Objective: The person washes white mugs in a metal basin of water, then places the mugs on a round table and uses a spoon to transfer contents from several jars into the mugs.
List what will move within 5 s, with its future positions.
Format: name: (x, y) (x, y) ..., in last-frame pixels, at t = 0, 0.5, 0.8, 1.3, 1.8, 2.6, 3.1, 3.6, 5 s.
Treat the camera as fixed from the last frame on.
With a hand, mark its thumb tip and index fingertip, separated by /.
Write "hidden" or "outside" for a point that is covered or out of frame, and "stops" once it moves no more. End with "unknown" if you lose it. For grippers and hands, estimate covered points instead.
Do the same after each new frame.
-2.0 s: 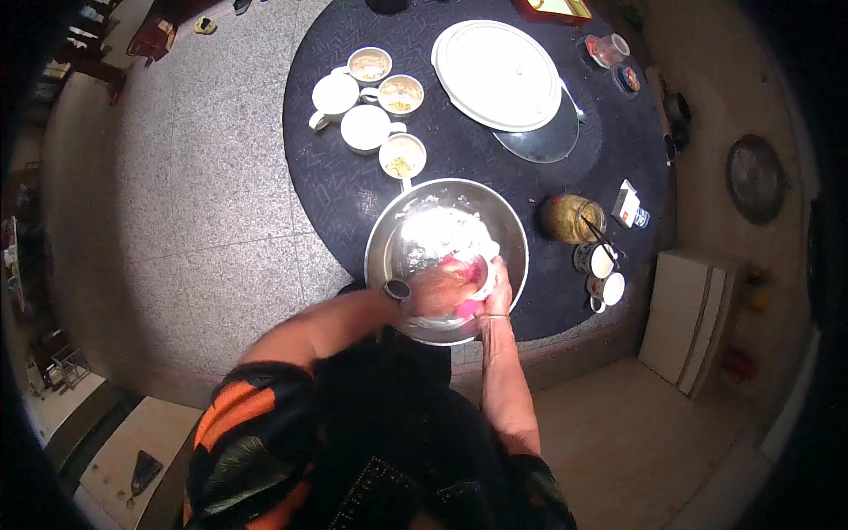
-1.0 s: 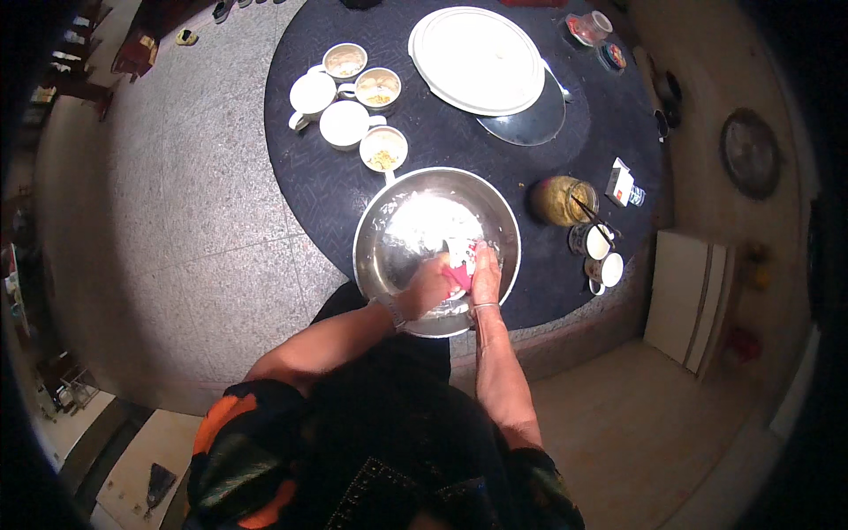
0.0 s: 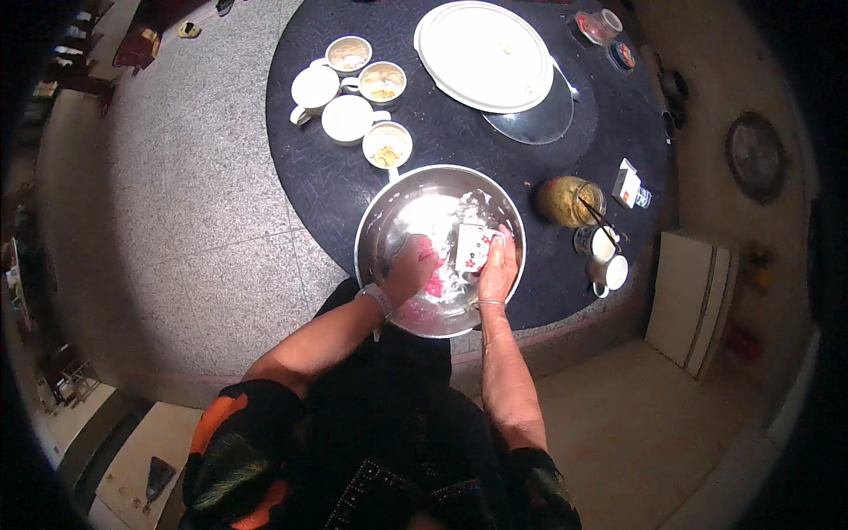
white mug with red flowers: (477, 249) (462, 261) (483, 280) (491, 287) (478, 291) (381, 231) (268, 158) (300, 142) (301, 131)
white mug with red flowers: (610, 272) (610, 272) (610, 272) (610, 272) (610, 272) (610, 272) (610, 272) (609, 276) (469, 248)
pink dishcloth: (429, 272) (417, 258) (420, 250) (412, 235) (412, 235) (412, 235) (412, 235) (412, 235) (451, 252)
left hand: (437, 258)/(434, 253) (413, 232)/(419, 232) (417, 237)/(420, 226) (426, 267)/(436, 231) (446, 303)/(461, 291) (358, 254)/(361, 238) (259, 188)/(256, 181) (295, 168)/(294, 161) (452, 267)/(454, 254)
right hand: (497, 240)/(496, 229) (488, 253)/(485, 230) (488, 291)/(517, 250) (526, 266)/(488, 248) (522, 278)/(481, 263) (495, 296)/(492, 284) (591, 294)/(604, 293) (598, 291)/(592, 288) (453, 268)/(457, 271)

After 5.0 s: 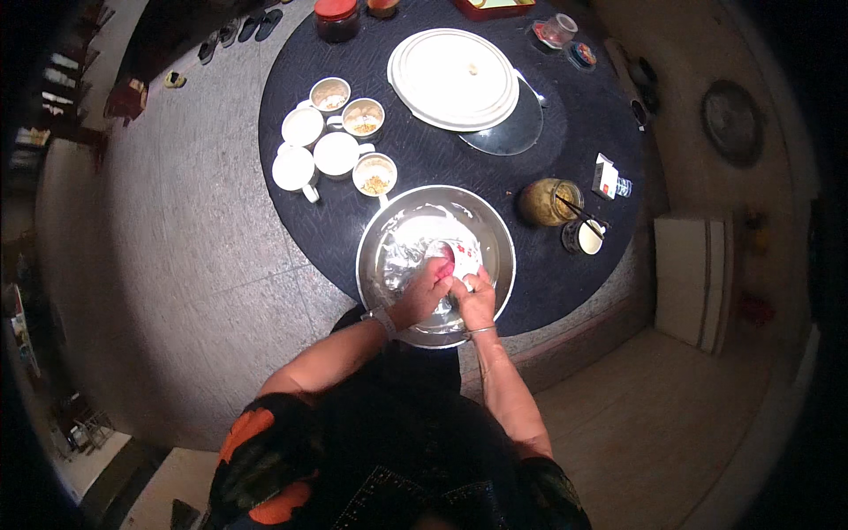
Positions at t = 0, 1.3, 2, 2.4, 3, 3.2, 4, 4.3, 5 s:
white mug with red flowers: (460, 258) (452, 264) (462, 274) (458, 273) (458, 287) (461, 283) (465, 287) (463, 283) (448, 298)
pink dishcloth: (445, 266) hidden (472, 297) (466, 297) (456, 297) (461, 297) (471, 283) (475, 276) (455, 269)
left hand: (448, 280)/(448, 269) (468, 282)/(470, 270) (479, 301)/(475, 290) (473, 297)/(478, 285) (450, 305)/(460, 291) (461, 303)/(463, 289) (453, 307)/(455, 285) (469, 313)/(475, 276) (455, 273)/(459, 267)
right hand: (450, 281)/(454, 284) (474, 270)/(474, 283) (490, 252)/(476, 248) (488, 256)/(476, 252) (478, 261)/(459, 261) (486, 259)/(467, 254) (482, 261)/(470, 260) (473, 256)/(459, 256) (464, 271)/(455, 266)

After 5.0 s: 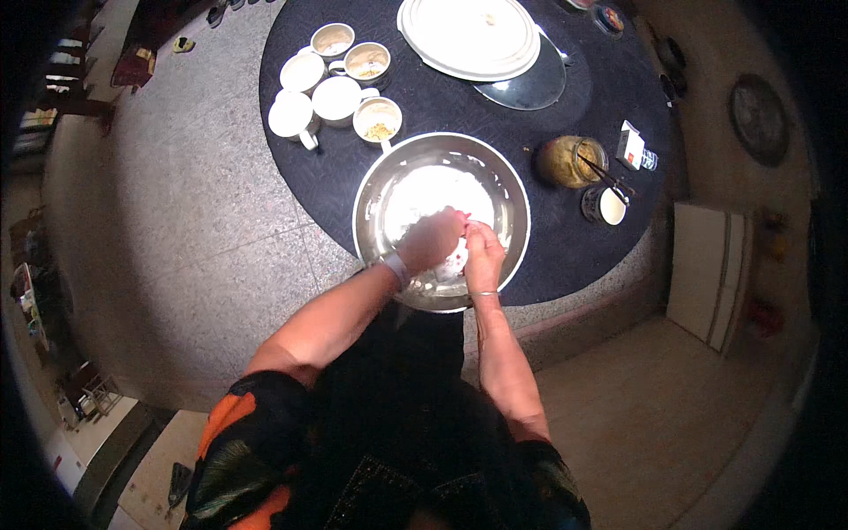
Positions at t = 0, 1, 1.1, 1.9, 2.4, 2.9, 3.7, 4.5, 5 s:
white mug with red flowers: (453, 256) (457, 234) (459, 241) (510, 250) (469, 248) (457, 229) (431, 226) (412, 214) (421, 198)
pink dishcloth: (464, 225) (421, 223) (417, 222) (429, 211) stops
left hand: (464, 232)/(469, 226) (416, 231)/(417, 210) (414, 233)/(417, 208) (430, 263)/(439, 221) (438, 277)/(443, 275) (434, 264)/(431, 242) (433, 264)/(420, 259) (420, 243)/(407, 237) (408, 233)/(408, 224)
right hand: (474, 231)/(465, 225) (481, 211)/(461, 203) (487, 211)/(464, 203) (533, 219)/(503, 210) (505, 221)/(471, 225) (515, 228)/(479, 225) (459, 219)/(476, 209) (431, 247)/(422, 223) (478, 274)/(475, 259)

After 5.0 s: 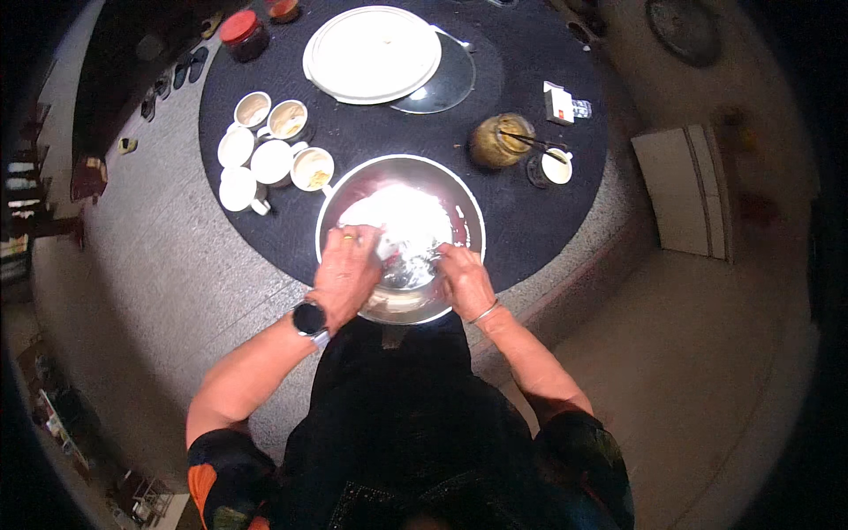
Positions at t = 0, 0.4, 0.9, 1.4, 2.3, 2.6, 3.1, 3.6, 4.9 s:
white mug with red flowers: (371, 225) (371, 242) (274, 235) (291, 205) stops
white mug with blue pattern: (551, 167) (551, 167) (553, 174) (555, 219) (415, 222) (411, 230) (410, 238) (407, 231) (430, 244)
pink dishcloth: (378, 235) (378, 235) (378, 235) (378, 235) (389, 246) (385, 242) (393, 235) hidden (398, 236)
left hand: (369, 261)/(367, 252) (358, 273)/(347, 270) (277, 266)/(284, 270) (293, 232)/(294, 235) (391, 255)/(388, 247) (399, 246)/(396, 237) (423, 256)/(425, 244) (434, 242)/(431, 236) (430, 266)/(435, 255)
right hand: (449, 276)/(441, 263) (564, 205)/(562, 176) (574, 176)/(573, 173) (571, 237)/(562, 238) (419, 257)/(429, 249) (412, 264)/(421, 259) (437, 249)/(445, 262) (435, 238)/(436, 250) (452, 209)/(438, 214)

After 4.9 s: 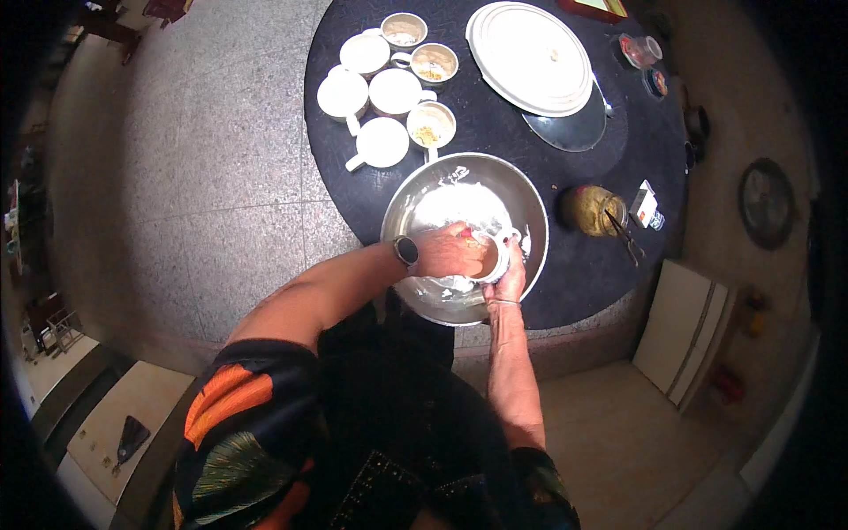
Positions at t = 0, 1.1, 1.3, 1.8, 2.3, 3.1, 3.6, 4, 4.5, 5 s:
white mug with blue pattern: (486, 257) (483, 259) (480, 262) (465, 245) (481, 261) (487, 250) (490, 243) (475, 256) (495, 279) (337, 232)
pink dishcloth: (468, 236) hidden hidden hidden (471, 263) (462, 247) (456, 237) (431, 249) (431, 249) (433, 257)
left hand: (475, 276)/(484, 270) (470, 278)/(480, 269) (468, 288)/(476, 274) (467, 277)/(471, 269) (482, 281)/(484, 270) (490, 248)/(488, 248) (457, 245)/(451, 243) (464, 289)/(460, 262) (471, 275)/(493, 283) (305, 248)/(331, 235)
right hand: (519, 238)/(502, 233) (507, 241)/(494, 237) (503, 240)/(489, 240) (475, 241)/(477, 232) (504, 243)/(492, 242) (492, 249)/(489, 245) (511, 234)/(508, 230) (507, 240)/(499, 233) (541, 287)/(537, 268) (465, 249)/(466, 242)

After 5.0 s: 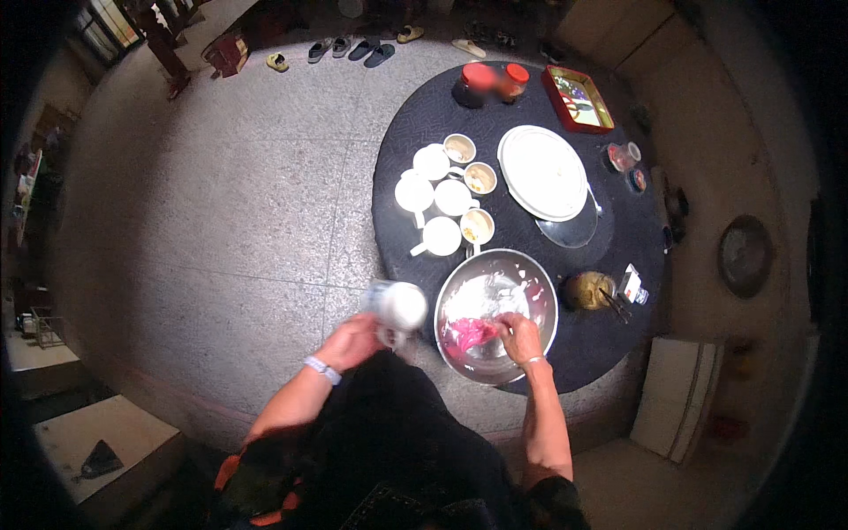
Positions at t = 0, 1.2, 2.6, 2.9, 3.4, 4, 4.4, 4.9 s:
white mug with red flowers: (415, 195) (415, 195) (499, 310) (515, 314) (542, 202) (513, 211) (510, 210) (506, 210)
white mug with red flowers: (441, 236) (441, 236) (498, 360) (511, 310) (527, 236) (501, 244) stops
white mug with blue pattern: (398, 306) (245, 225) (287, 193) (285, 200) (275, 174) (286, 149) (299, 147) (305, 146)
white patterned mug: (453, 197) (453, 197) (540, 339) (558, 282) (570, 230) (539, 233) stops
left hand: (370, 315)/(388, 309) (230, 228)/(246, 232) (274, 187)/(288, 200) (268, 195)/(283, 209) (261, 170)/(274, 182) (276, 142)/(286, 155) (287, 138)/(295, 152) (293, 138)/(301, 151)
right hand: (498, 326)/(498, 320) (437, 236)/(435, 231) (523, 349)/(522, 336) (540, 302)/(540, 296) (541, 229)/(541, 221) (512, 231)/(508, 230) (506, 232)/(504, 226) (508, 232)/(511, 220)

